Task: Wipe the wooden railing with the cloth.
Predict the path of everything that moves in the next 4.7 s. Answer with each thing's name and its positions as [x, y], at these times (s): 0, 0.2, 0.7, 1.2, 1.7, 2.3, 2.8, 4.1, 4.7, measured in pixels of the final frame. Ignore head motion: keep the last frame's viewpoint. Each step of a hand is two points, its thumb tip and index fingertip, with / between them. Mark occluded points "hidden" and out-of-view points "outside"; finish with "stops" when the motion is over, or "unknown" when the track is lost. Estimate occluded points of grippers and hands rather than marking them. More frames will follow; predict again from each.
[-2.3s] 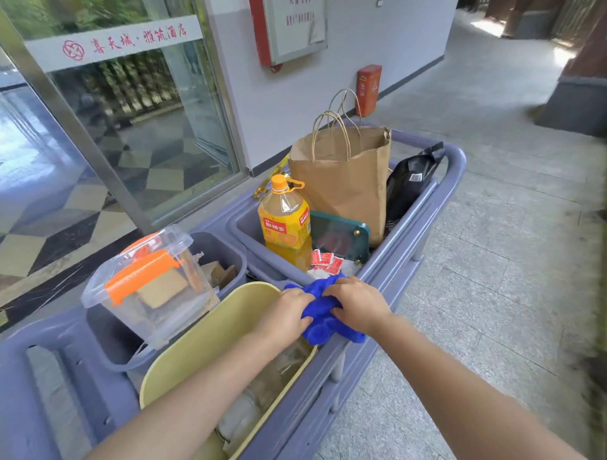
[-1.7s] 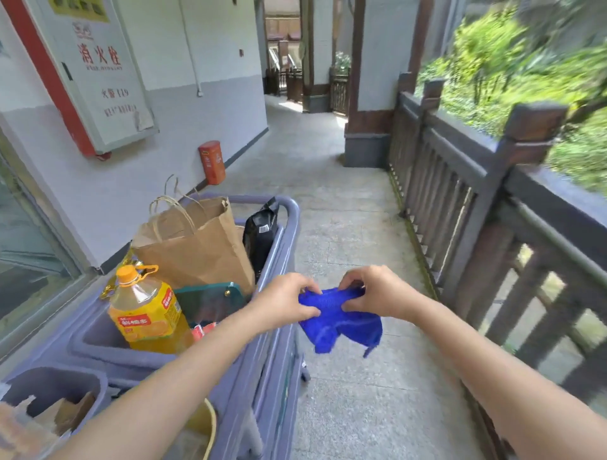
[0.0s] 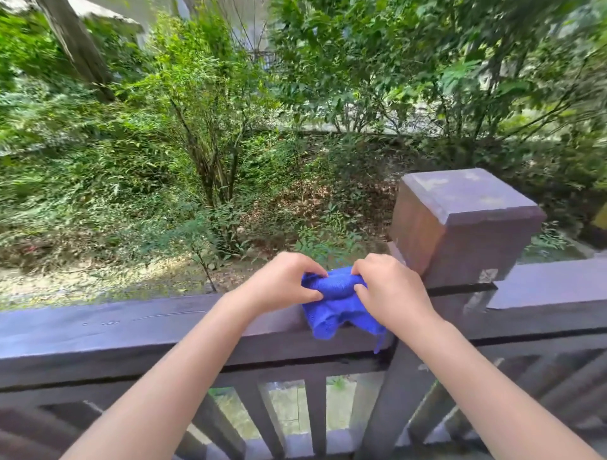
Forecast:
blue cloth: [340, 302] [340, 307] [329, 301] [284, 317] [337, 302] [320, 310] [229, 320] outside outside
left hand: [317, 294]/[325, 277] [322, 303]/[330, 284] [352, 298]/[352, 275] [279, 304]/[285, 276] [377, 298]/[372, 267] [339, 308]/[344, 283] [253, 309]/[256, 284] [5, 332]/[28, 301] outside
right hand: [362, 280]/[357, 274] [369, 314]/[368, 310] [357, 296]/[361, 270] [292, 300]/[297, 273] [381, 283]/[389, 255] [352, 297]/[361, 271] [319, 305]/[338, 275] [16, 343]/[80, 306] outside/[58, 313]

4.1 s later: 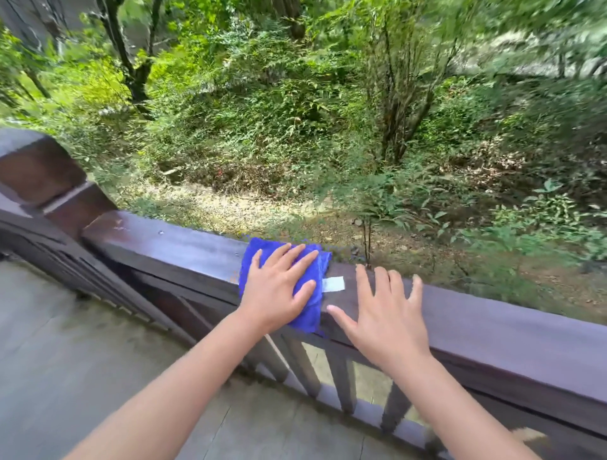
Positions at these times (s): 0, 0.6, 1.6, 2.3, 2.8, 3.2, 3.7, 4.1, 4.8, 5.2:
blue cloth: [285, 283] [238, 262] [153, 234] [150, 239] [149, 245] [124, 235] [102, 255] [27, 263] outside outside
left hand: [313, 282]/[316, 250] [244, 264]/[258, 241] [152, 234]/[167, 218] [153, 235]/[158, 217] [142, 247]/[143, 219] [119, 243]/[114, 218] [84, 269]/[96, 244] [5, 276]/[22, 248] outside outside
right hand: [332, 302]/[365, 270] [306, 280]/[336, 269] [170, 242]/[204, 233] [164, 231]/[180, 216] [150, 242]/[154, 219] [126, 235]/[129, 218] [107, 247]/[103, 240] [35, 249]/[25, 241] outside outside

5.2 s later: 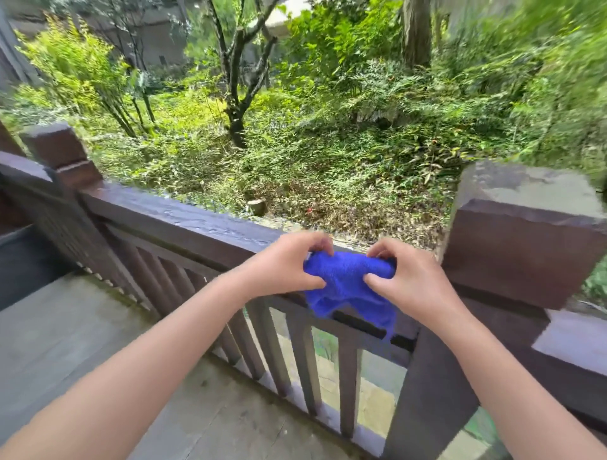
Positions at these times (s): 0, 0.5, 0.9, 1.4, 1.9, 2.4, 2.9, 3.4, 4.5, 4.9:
blue cloth: [347, 285] [350, 270] [357, 278] [362, 273] [351, 273] [301, 254] [293, 256] [196, 222] [141, 203] [153, 207]
left hand: [320, 278]/[332, 257] [328, 260]/[342, 250] [354, 270]/[364, 244] [383, 272]/[392, 246] [360, 270]/[369, 255] [315, 251]/[322, 235] [298, 256]/[306, 243] [197, 216]/[209, 208] [139, 197]/[153, 193] [152, 205]/[167, 197]
right hand: [370, 278]/[366, 263] [376, 273]/[373, 267] [372, 274]/[386, 251] [397, 272]/[414, 260] [379, 276]/[397, 260] [376, 277]/[396, 259] [332, 254]/[347, 242] [259, 233]/[277, 228] [175, 208]/[193, 203] [159, 208]/[184, 201]

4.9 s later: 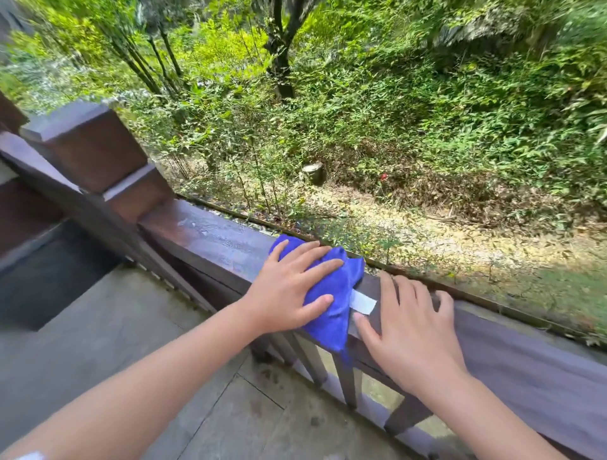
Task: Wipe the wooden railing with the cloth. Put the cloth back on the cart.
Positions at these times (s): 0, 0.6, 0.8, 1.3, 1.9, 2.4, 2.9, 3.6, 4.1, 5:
blue cloth: [322, 289] [228, 246] [225, 245] [189, 227] [224, 241] [224, 252] [210, 266] [234, 248] outside hidden
left hand: [329, 294]/[338, 260] [226, 248]/[243, 227] [231, 246]/[242, 229] [189, 220]/[194, 201] [235, 239]/[230, 217] [218, 255]/[221, 216] [201, 269]/[213, 248] [225, 231]/[236, 220] outside unknown
right hand: [359, 310]/[384, 273] [245, 266]/[283, 235] [223, 257]/[265, 232] [219, 249]/[261, 227] [230, 220]/[247, 206] [226, 250]/[229, 221] [207, 267]/[214, 249] [243, 239]/[243, 225] outside unknown

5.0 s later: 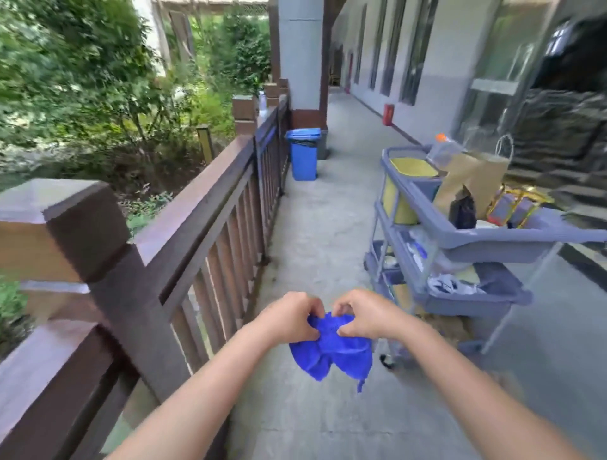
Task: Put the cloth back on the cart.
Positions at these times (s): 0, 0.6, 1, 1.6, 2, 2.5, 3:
blue cloth: [331, 345] [335, 233] [342, 175] [364, 154] [391, 155] [417, 154] [419, 156]
left hand: [313, 331]/[321, 318] [324, 225]/[332, 222] [335, 169]/[341, 164] [361, 148]/[368, 148] [391, 149]/[396, 149] [419, 149]/[423, 150] [426, 153]/[428, 153]
right hand: [342, 329]/[333, 323] [344, 225]/[338, 224] [348, 170]/[343, 167] [369, 150]/[369, 149] [397, 152]/[398, 151] [423, 152]/[426, 152] [424, 153]/[428, 154]

